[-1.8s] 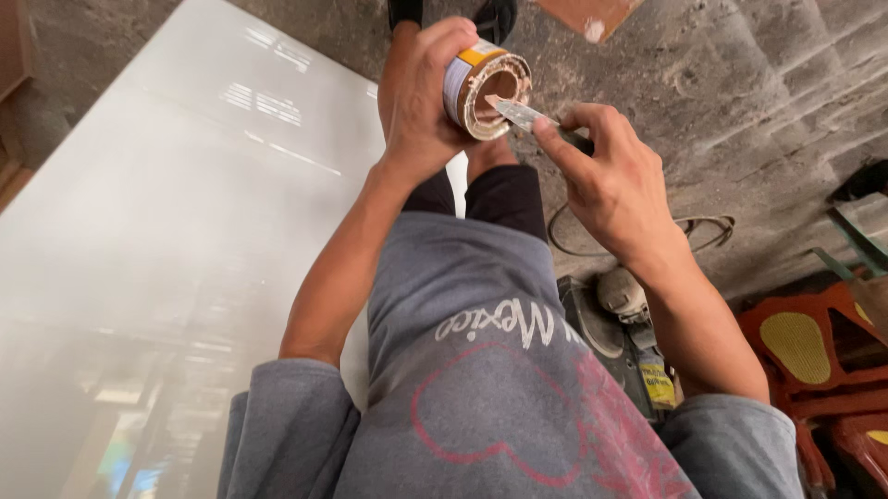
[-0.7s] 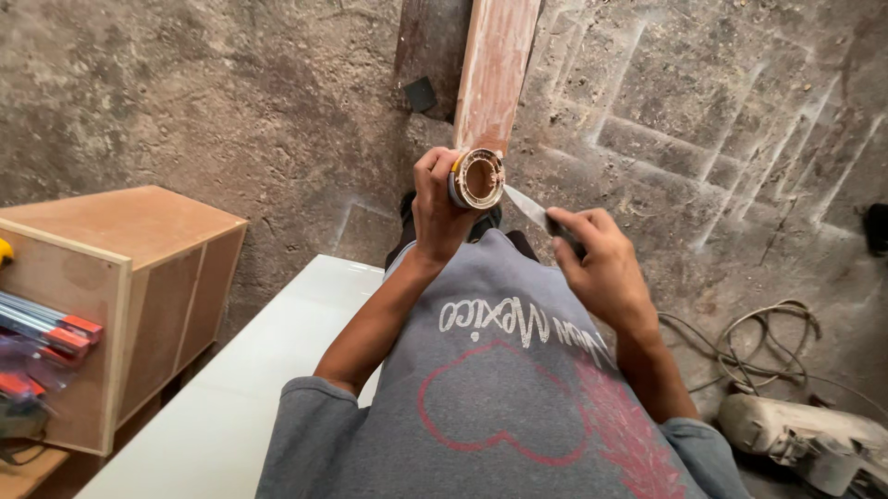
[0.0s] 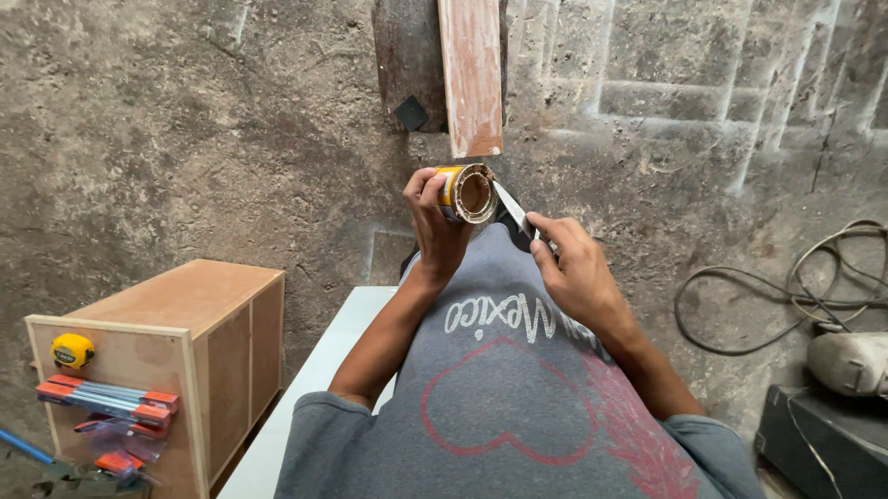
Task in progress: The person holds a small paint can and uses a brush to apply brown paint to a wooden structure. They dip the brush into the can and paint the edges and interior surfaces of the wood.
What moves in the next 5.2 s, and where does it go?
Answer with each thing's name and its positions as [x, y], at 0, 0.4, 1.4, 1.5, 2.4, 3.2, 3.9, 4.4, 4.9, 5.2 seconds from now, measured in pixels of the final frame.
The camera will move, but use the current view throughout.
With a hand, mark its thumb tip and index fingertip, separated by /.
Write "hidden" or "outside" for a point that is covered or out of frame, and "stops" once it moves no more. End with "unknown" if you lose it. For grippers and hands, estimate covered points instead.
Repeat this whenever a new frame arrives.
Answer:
small yellow-labelled can: [468, 193] [472, 192] [460, 192] [461, 191] [468, 193] [444, 189] [468, 193] [451, 191] [454, 201] [460, 200]
black-handled putty knife: [519, 216] [521, 212] [515, 215] [515, 212] [512, 199] [523, 202] [493, 193] [507, 193] [543, 217] [490, 217]
left hand: [483, 204]/[440, 177] [490, 204]/[446, 176] [482, 202]/[431, 175] [481, 200]/[430, 177] [486, 204]/[441, 171] [469, 203]/[418, 169] [474, 209]/[447, 171] [471, 213]/[431, 170] [471, 216]/[438, 174] [475, 216]/[447, 175]
right hand: [534, 243]/[532, 214] [534, 243]/[533, 213] [534, 235]/[529, 210] [531, 235]/[528, 209] [532, 221]/[526, 197] [547, 216]/[527, 207] [525, 209]/[533, 206] [535, 210]/[518, 192] [569, 237]/[563, 219] [530, 235]/[511, 219]

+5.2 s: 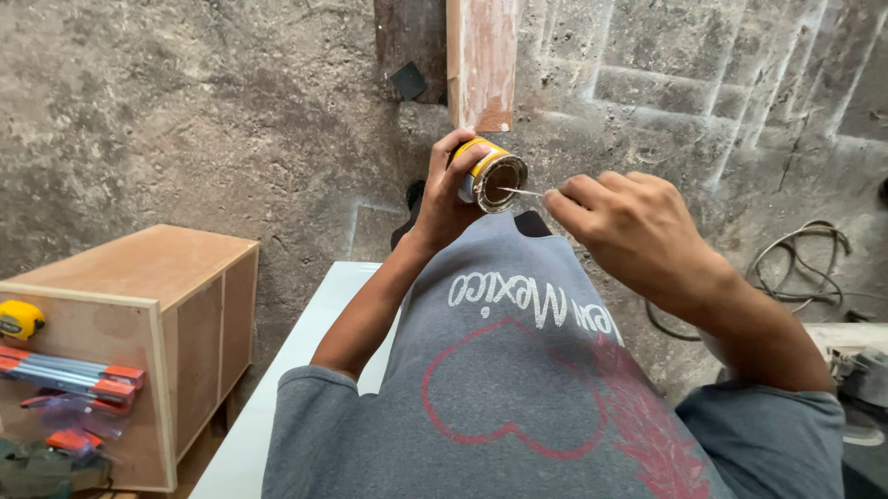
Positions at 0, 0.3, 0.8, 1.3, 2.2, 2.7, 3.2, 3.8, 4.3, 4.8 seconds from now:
small yellow-labelled can: [493, 176] [490, 179] [489, 182] [495, 182] [496, 166] [501, 158] [492, 154] [482, 150] [481, 141] [476, 145]
black-handled putty knife: [534, 194] [509, 186] [500, 185] [505, 180] [536, 158] [523, 152] [548, 161] [536, 159] [522, 145] [528, 128]
left hand: [504, 195]/[484, 147] [499, 195]/[478, 148] [500, 201]/[481, 149] [504, 201]/[486, 150] [506, 184]/[478, 133] [509, 179]/[478, 128] [508, 172]/[467, 124] [502, 169]/[457, 126] [501, 161]/[455, 118] [500, 163]/[449, 122]
right hand: [576, 214]/[557, 197] [540, 203]/[532, 193] [529, 204]/[533, 204] [536, 203]/[533, 199] [574, 163]/[570, 158] [537, 149]/[556, 146] [576, 166]/[571, 147] [554, 172]/[548, 148] [544, 151]/[534, 140] [552, 133]/[541, 126]

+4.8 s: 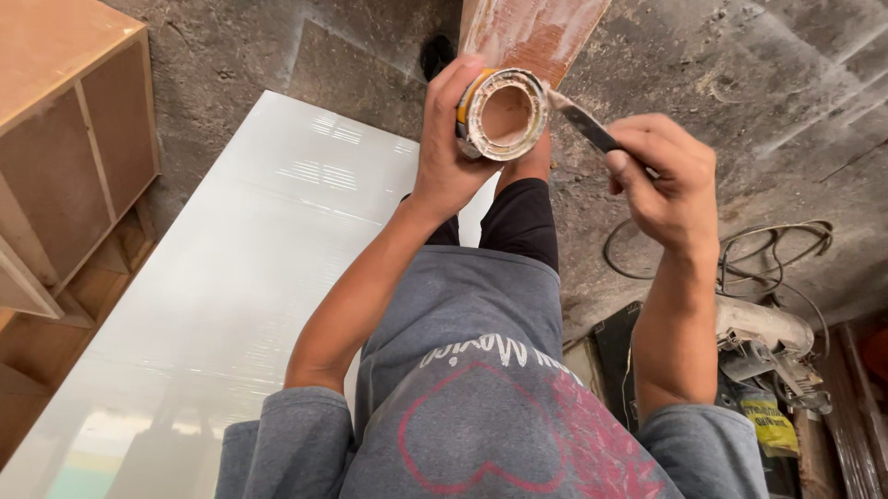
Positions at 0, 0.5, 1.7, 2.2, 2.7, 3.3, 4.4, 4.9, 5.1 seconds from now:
small yellow-labelled can: [501, 114] [459, 139] [495, 165] [489, 165] [489, 162] [488, 161] [485, 162] [482, 166] [472, 166]
black-handled putty knife: [588, 128] [592, 51] [575, 78] [582, 73] [602, 38] [556, 103] [562, 77] [544, 91] [539, 96]
left hand: [523, 147]/[475, 66] [485, 169]/[437, 100] [503, 195]/[501, 126] [499, 197]/[496, 125] [497, 188]/[493, 122] [494, 188]/[495, 126] [489, 187]/[491, 135] [482, 188]/[486, 137] [478, 192]/[477, 134]
right hand: [615, 155]/[608, 141] [624, 77]/[614, 56] [599, 101]/[579, 77] [615, 94]/[589, 71] [635, 72]/[609, 50] [586, 133]/[557, 110] [593, 117]/[568, 91] [571, 129]/[551, 96] [558, 132]/[542, 101]

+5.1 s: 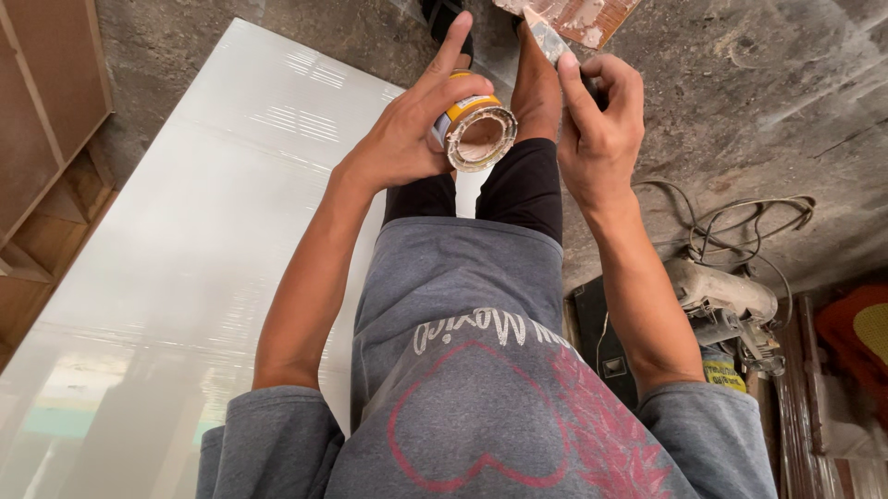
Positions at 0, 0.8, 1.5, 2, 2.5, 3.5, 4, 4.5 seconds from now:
black-handled putty knife: [558, 51] [554, 54] hidden hidden hidden [613, 39] [711, 23] [595, 50]
right hand: [574, 95]/[563, 57] [578, 81]/[570, 48] [678, 28]/outside [652, 50]/[631, 11] outside/[693, 8] [638, 74]/[622, 39] [690, 34]/outside [618, 83]/[598, 50]

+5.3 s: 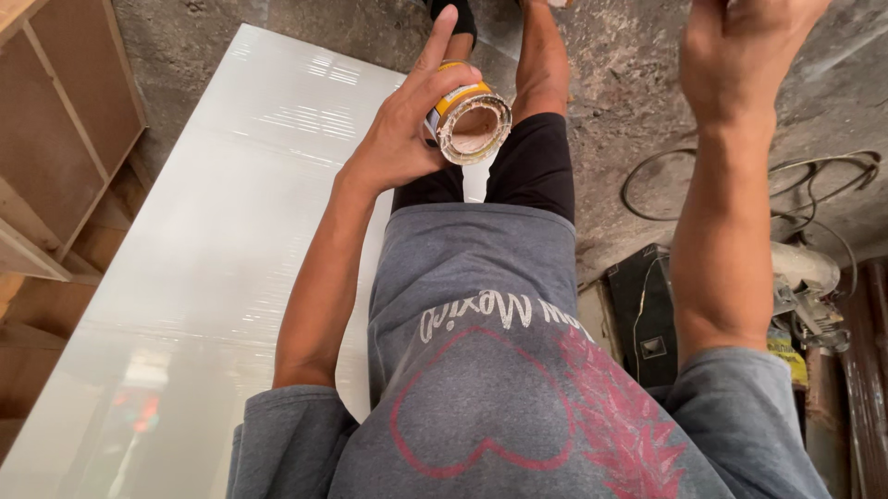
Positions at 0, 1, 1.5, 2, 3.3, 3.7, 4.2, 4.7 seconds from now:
small yellow-labelled can: [469, 122] [461, 121] [471, 125] [469, 123] [496, 87] [429, 61] [477, 172] [492, 208]
black-handled putty knife: hidden outside outside hidden [543, 129] [656, 93] outside outside
left hand: [480, 149]/[479, 83] [478, 158]/[463, 77] [485, 161]/[475, 81] [483, 160]/[470, 81] [491, 125]/[480, 50] [465, 105]/[414, 18] [521, 184]/[447, 136] [540, 212]/[467, 192]
right hand: [688, 3]/outside outside [623, 10]/outside unknown

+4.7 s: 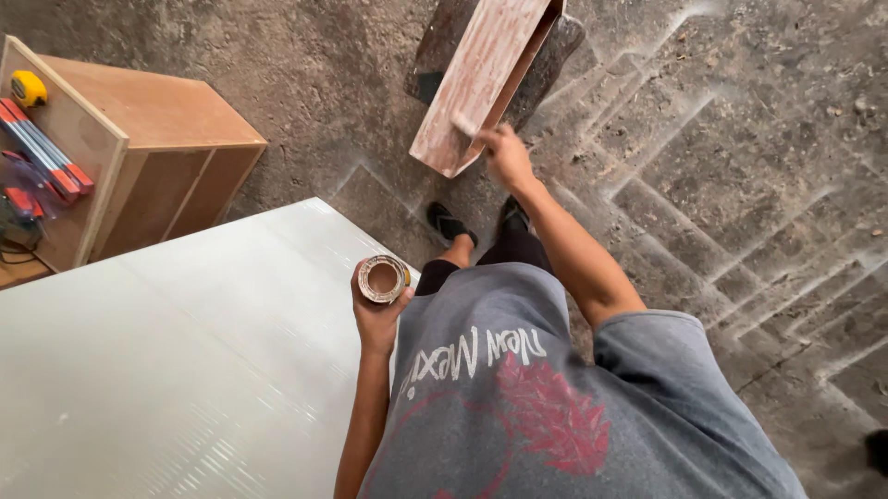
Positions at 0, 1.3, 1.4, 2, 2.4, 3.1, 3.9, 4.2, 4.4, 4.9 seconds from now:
small yellow-labelled can: [383, 279] [422, 264] [422, 267] [438, 291] [441, 285] [440, 296] [448, 307] [430, 278] [420, 264] [440, 233]
black-handled putty knife: [469, 129] [505, 245] [556, 221] [529, 55] [524, 75] [490, 80] [471, 76] [452, 90] [505, 100] [466, 146]
wooden drawer with filler patches: [486, 72] [486, 72] [486, 72] [441, 98] [445, 97] [418, 133] [447, 75] [419, 101] [382, 141] [382, 141]
left hand: [413, 293]/[372, 264] [446, 285]/[416, 243] [447, 287]/[417, 247] [470, 296]/[424, 272] [470, 288]/[424, 269] [470, 298]/[423, 280] [473, 313]/[431, 287] [454, 286]/[414, 255] [445, 271]/[402, 242] [457, 252]/[426, 212]
right hand: [489, 156]/[475, 143] [517, 257]/[519, 254] [547, 223]/[551, 227] [514, 38]/[512, 28] [539, 11]/[525, 24] [494, 31]/[498, 48] [438, 87]/[446, 82] [428, 111]/[429, 90] [475, 125]/[478, 109] [462, 134]/[451, 126]

